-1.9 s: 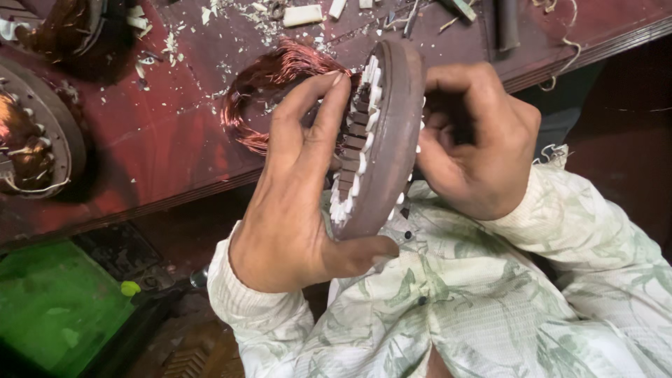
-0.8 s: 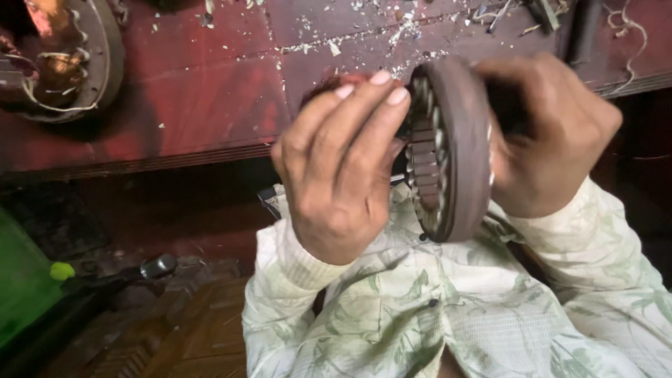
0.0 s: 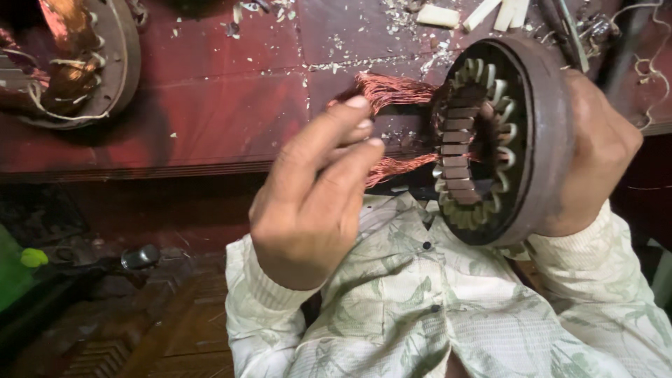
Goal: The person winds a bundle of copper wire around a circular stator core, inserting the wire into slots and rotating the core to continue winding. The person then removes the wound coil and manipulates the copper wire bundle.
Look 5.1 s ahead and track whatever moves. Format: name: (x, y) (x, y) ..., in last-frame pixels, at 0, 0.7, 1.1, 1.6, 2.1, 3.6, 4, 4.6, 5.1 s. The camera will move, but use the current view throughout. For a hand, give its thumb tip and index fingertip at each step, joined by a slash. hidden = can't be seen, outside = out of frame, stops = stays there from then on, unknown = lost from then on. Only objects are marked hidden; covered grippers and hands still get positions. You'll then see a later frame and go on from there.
brown stator core ring with white slot liners: (502, 142) (489, 132) (516, 113) (518, 120) (470, 141) (489, 218) (546, 178) (577, 188) (590, 210)
looped bundle of copper wire: (391, 121) (413, 107) (329, 108) (336, 91) (403, 98) (396, 148) (389, 125) (402, 136) (402, 147)
left hand: (373, 150)/(382, 138) (450, 133)/(401, 138) (467, 107)/(449, 96) (437, 112)/(409, 84) (429, 144)/(465, 116) (402, 161)/(403, 155) (405, 156)/(409, 141) (397, 156)/(400, 137) (396, 161)/(381, 184)
right hand: (516, 107)/(531, 74) (498, 104)/(536, 85) (483, 140)/(509, 123) (486, 148)/(502, 126) (491, 164)/(498, 141) (502, 188)/(533, 148) (513, 199)/(527, 152) (554, 184)/(501, 176) (525, 188)/(493, 202)

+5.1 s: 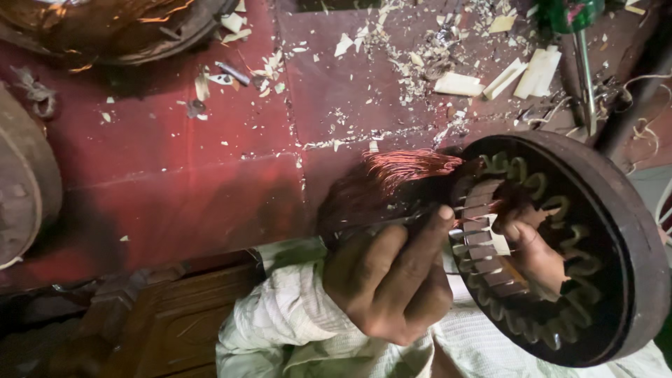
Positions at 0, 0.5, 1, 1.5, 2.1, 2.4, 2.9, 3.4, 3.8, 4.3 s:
brown stator core ring with white slot liners: (560, 248) (557, 250) (553, 252) (552, 230) (559, 222) (543, 226) (501, 201) (545, 211) (619, 254) (649, 267)
looped bundle of copper wire: (397, 184) (398, 185) (390, 185) (390, 178) (435, 194) (462, 203) (516, 222) (521, 195) (525, 189) (546, 178)
left hand: (425, 245)/(406, 267) (438, 233)/(456, 209) (431, 217)/(444, 206) (441, 243)/(449, 216) (505, 208)/(535, 177) (518, 194)/(563, 174) (478, 165)/(503, 156) (531, 179)/(605, 132) outside/(620, 139) outside/(643, 144)
right hand: (505, 222)/(469, 226) (498, 227)/(467, 230) (494, 227)/(470, 221) (526, 237)/(531, 202) (534, 195)/(569, 157) (523, 198)/(576, 162) (541, 183)/(585, 169) (540, 167)/(573, 162) (526, 181)/(563, 166) (538, 181)/(579, 176)

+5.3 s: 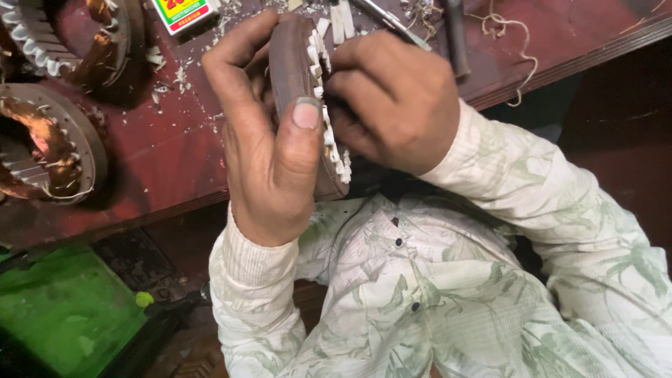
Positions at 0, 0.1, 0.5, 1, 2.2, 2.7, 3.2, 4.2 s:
brown stator core ring with white slot liners: (307, 105) (304, 103) (309, 105) (309, 110) (310, 121) (311, 117) (302, 124) (320, 149)
looped bundle of copper wire: hidden hidden hidden (329, 98) (337, 103) (334, 100) (332, 120) (305, 117)
left hand: (305, 114)/(260, 34) (305, 113)/(260, 34) (304, 121)/(256, 35) (305, 130)/(257, 42) (316, 157)/(257, 63) (322, 157)/(260, 60) (322, 176)/(248, 71) (342, 188)/(341, 182)
right hand: (347, 103)/(345, 80) (342, 109)/(340, 84) (330, 124)/(325, 86) (355, 109)/(350, 77) (341, 117)/(341, 72) (355, 146)/(338, 114) (366, 152)/(366, 110) (377, 157)/(387, 146)

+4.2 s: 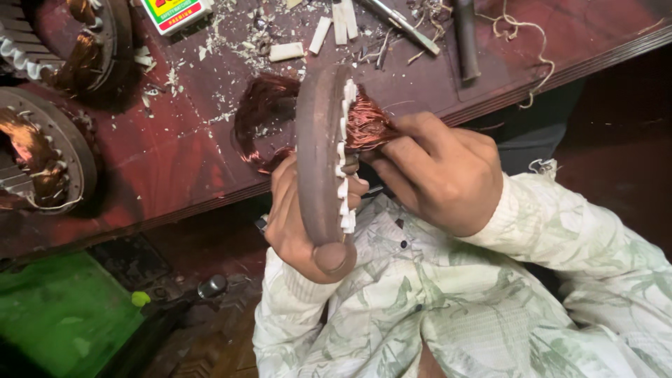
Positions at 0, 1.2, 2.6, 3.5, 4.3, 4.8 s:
brown stator core ring with white slot liners: (326, 155) (332, 140) (324, 137) (323, 134) (314, 136) (317, 134)
looped bundle of copper wire: (310, 121) (316, 113) (304, 113) (296, 113) (283, 112) (272, 104)
left hand: (349, 197)/(346, 188) (342, 214)/(343, 169) (333, 204)/(338, 169) (329, 204)/(338, 165) (314, 223)/(335, 171) (318, 219)/(338, 168)
right hand: (383, 162)/(393, 151) (357, 143)/(367, 128) (376, 160)/(378, 132) (362, 151)/(362, 128) (373, 149)/(350, 128) (366, 158)/(350, 131)

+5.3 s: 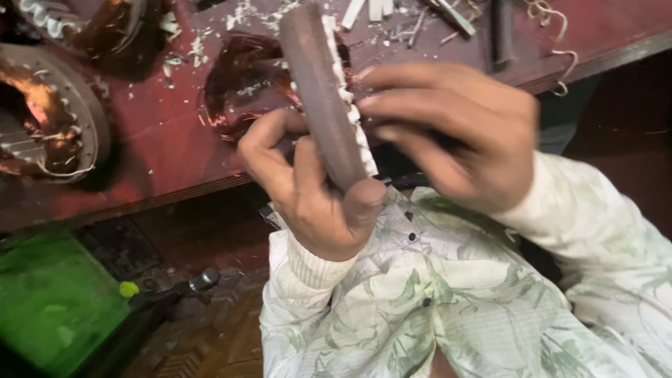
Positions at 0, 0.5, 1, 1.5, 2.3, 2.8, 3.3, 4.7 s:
brown stator core ring with white slot liners: (326, 97) (353, 80) (373, 119) (379, 115) (403, 93) (399, 105) (387, 104) (386, 101)
looped bundle of copper wire: (268, 84) (276, 117) (290, 132) (289, 130) (303, 157) (263, 153) (245, 145) (269, 154)
left hand: (373, 200)/(337, 129) (422, 188)/(356, 119) (348, 169)/(362, 130) (325, 162)/(328, 143) (358, 208)/(341, 189) (230, 194)/(218, 206) (349, 158)/(306, 109) (252, 206)/(243, 196)
right hand: (382, 123)/(373, 94) (384, 161)/(414, 26) (422, 205)/(450, 93) (416, 234)/(463, 105) (476, 172)/(484, 48) (449, 163)/(478, 58) (428, 174)/(465, 88) (413, 158)/(450, 78)

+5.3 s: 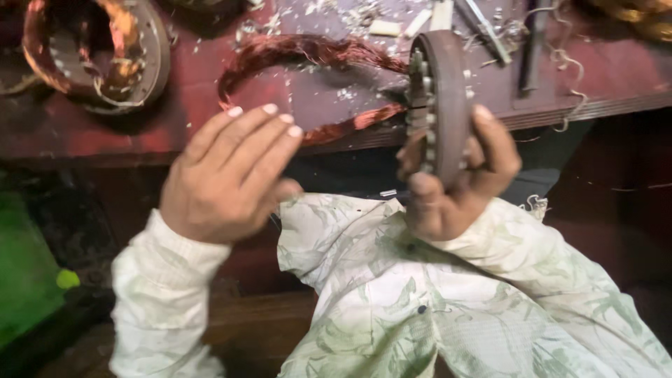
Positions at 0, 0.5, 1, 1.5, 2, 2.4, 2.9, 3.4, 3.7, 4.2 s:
brown stator core ring with white slot liners: (438, 110) (433, 97) (407, 139) (411, 143) (406, 144) (400, 143) (407, 147) (408, 148) (409, 147) (402, 150)
looped bundle of copper wire: (310, 89) (345, 39) (335, 79) (310, 103) (301, 125) (306, 125) (310, 125) (318, 115) (311, 120) (313, 122)
left hand: (303, 182)/(290, 129) (428, 119)/(402, 48) (397, 178)/(346, 104) (398, 187)/(353, 124) (381, 179)/(349, 121) (383, 177)/(351, 122) (392, 182)/(353, 122) (399, 186)/(357, 127) (402, 186)/(358, 125) (387, 201)/(342, 132)
right hand: (424, 171)/(481, 105) (475, 137)/(499, 109) (408, 136)/(426, 115) (426, 129)/(439, 110) (432, 131)/(422, 99) (429, 132)/(430, 100) (433, 125)/(440, 115) (445, 122)/(443, 110) (426, 137)/(432, 118) (415, 170)/(423, 139)

